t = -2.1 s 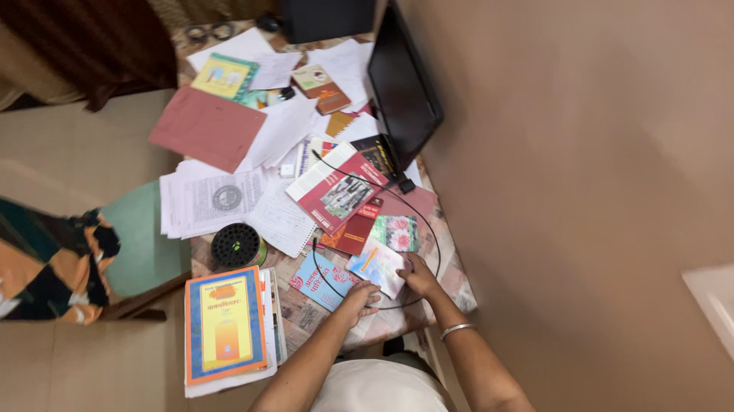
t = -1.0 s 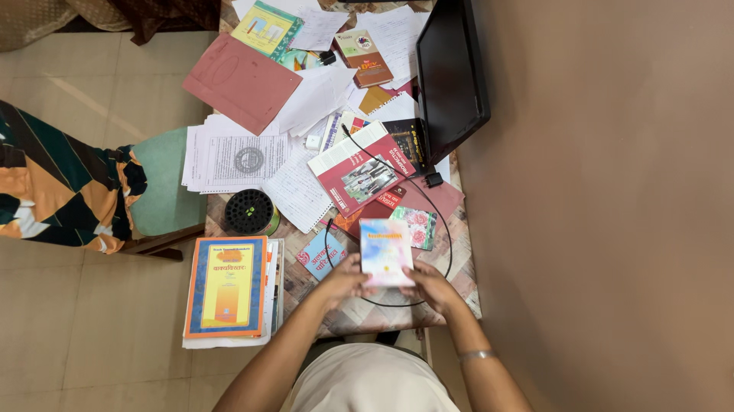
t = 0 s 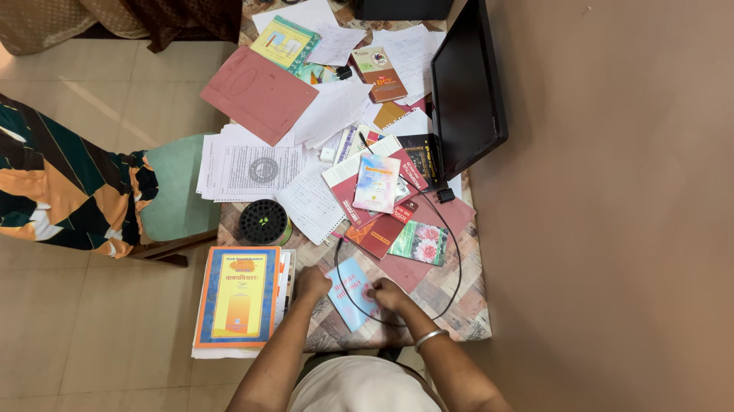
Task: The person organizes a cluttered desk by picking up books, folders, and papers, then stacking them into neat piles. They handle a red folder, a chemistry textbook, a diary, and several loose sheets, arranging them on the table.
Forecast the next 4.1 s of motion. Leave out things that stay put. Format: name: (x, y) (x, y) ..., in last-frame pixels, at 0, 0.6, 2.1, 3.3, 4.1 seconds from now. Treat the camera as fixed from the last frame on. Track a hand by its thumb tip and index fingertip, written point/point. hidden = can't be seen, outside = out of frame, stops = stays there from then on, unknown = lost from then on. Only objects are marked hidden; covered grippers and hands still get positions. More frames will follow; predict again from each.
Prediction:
light blue book with red Hindi title: (353, 293) (377, 249) (384, 180) stops
worn reddish-pink folder: (436, 223) (436, 223) (427, 213) (426, 207) (430, 194)
left hand: (332, 278)/(321, 271) (357, 259)/(358, 254) (368, 236)/(370, 237) (375, 252)/(370, 245) (377, 235)/(373, 230)
right hand: (365, 291)/(372, 285) (392, 250)/(387, 245) (421, 247)/(420, 252) (423, 245)/(422, 248) (419, 229)/(417, 232)

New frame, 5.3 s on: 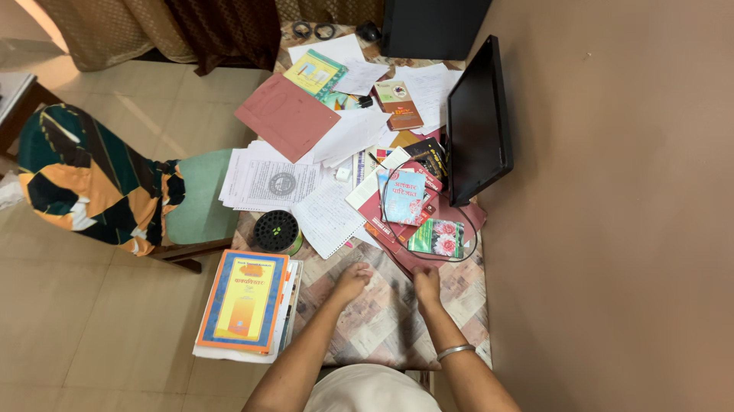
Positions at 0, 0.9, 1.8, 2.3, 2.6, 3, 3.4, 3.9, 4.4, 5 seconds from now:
worn reddish-pink folder: (445, 217) (433, 244) stops
left hand: (371, 274)/(372, 261) (262, 355)/(265, 336) outside/(0, 333) outside outside outside outside outside outside outside
right hand: (414, 262)/(420, 260) (314, 319)/(303, 316) (43, 312)/(34, 312) outside outside outside outside outside outside outside

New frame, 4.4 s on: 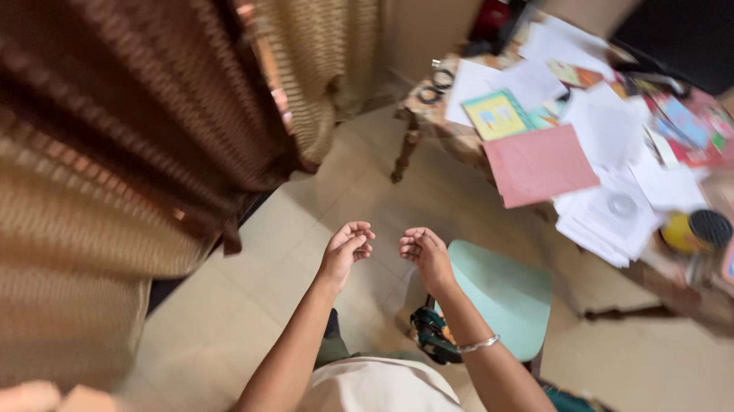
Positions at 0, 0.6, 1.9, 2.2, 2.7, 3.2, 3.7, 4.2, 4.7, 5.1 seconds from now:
pink file folder: (539, 165) (539, 165) (545, 146) (550, 144) (566, 165) (546, 255) (483, 395) outside outside outside
left hand: (363, 237)/(367, 228) (443, 144)/(451, 140) (507, 125)/(504, 122) (515, 115)/(524, 116) (547, 119)/(564, 122) (554, 195)/(572, 210) (498, 343)/(516, 364) outside outside outside
right hand: (418, 235)/(409, 234) (491, 175)/(484, 170) (546, 153)/(545, 160) (546, 147)/(555, 149) (558, 165)/(567, 173) (525, 263)/(541, 272) outside outside outside outside

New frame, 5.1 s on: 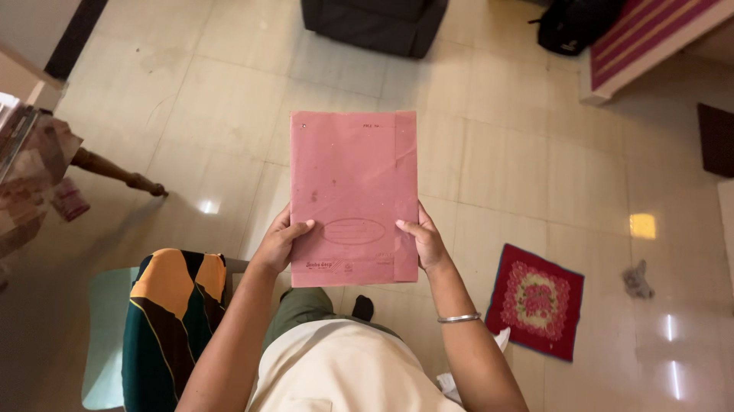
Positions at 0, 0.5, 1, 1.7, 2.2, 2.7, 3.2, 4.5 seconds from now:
pink file folder: (354, 198) (266, 106) (165, 33) (17, 21) outside outside outside outside
left hand: (310, 222)/(310, 193) (227, 121)/(223, 106) (127, 42)/(116, 34) outside outside outside outside outside
right hand: (400, 224)/(399, 192) (302, 98)/(294, 80) (191, 4)/outside outside outside outside outside outside

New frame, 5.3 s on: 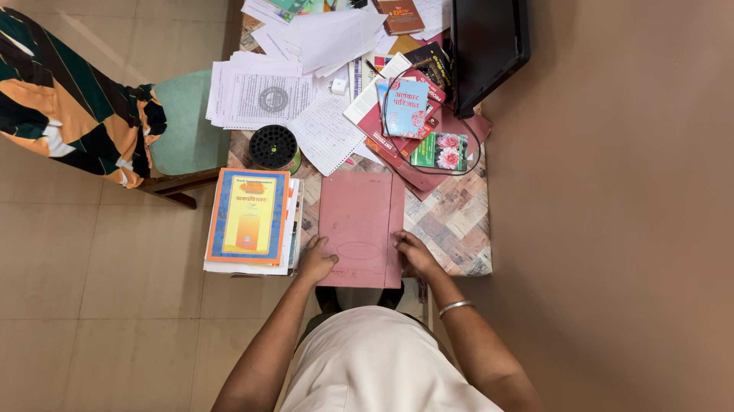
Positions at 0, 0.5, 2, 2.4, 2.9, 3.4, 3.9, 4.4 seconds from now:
light blue book with red Hindi title: (406, 108) (406, 108) (406, 108) (420, 89) (424, 112) (434, 148) (357, 194) (280, 200)
pink file folder: (361, 229) (359, 224) (372, 218) stops
left hand: (337, 256)/(326, 236) (336, 254)/(325, 234) (422, 147)/(415, 131) (414, 125)/(400, 100) (411, 127)/(405, 116) (411, 165)/(414, 149) (336, 222)/(336, 204) (250, 224)/(248, 207)
right hand: (396, 243)/(389, 233) (396, 240)/(389, 231) (442, 132)/(439, 126) (434, 116)/(436, 112) (437, 135)/(442, 129) (448, 165)/(446, 158) (382, 210)/(381, 183) (294, 219)/(296, 188)

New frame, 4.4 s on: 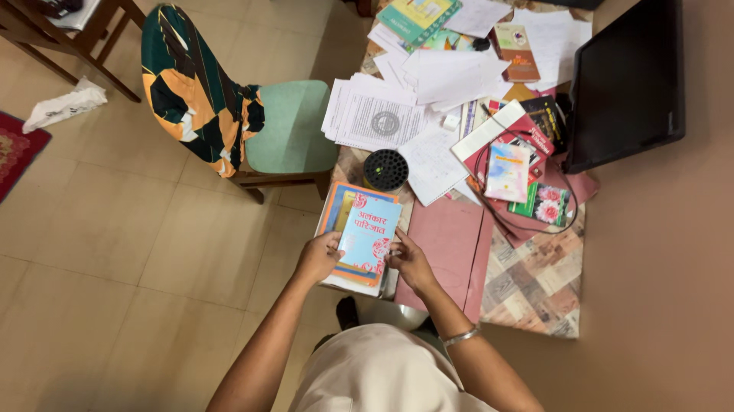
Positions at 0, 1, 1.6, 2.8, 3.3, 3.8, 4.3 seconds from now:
small pastel multicolored book: (508, 172) (508, 172) (510, 174) (476, 239) (384, 246) (343, 246) (341, 246)
light blue book with red Hindi title: (369, 233) (347, 239) (345, 227) stops
left hand: (343, 253)/(343, 236) (385, 254)/(385, 227) (513, 218)/(508, 191) (465, 249)/(462, 230) (362, 263)/(362, 244) (319, 256)/(318, 241) (328, 242)/(321, 226)
right hand: (387, 258)/(392, 227) (419, 255)/(410, 248) (538, 209)/(533, 200) (520, 252)/(512, 237) (422, 269)/(412, 250) (369, 261)/(366, 246) (380, 261)/(373, 253)

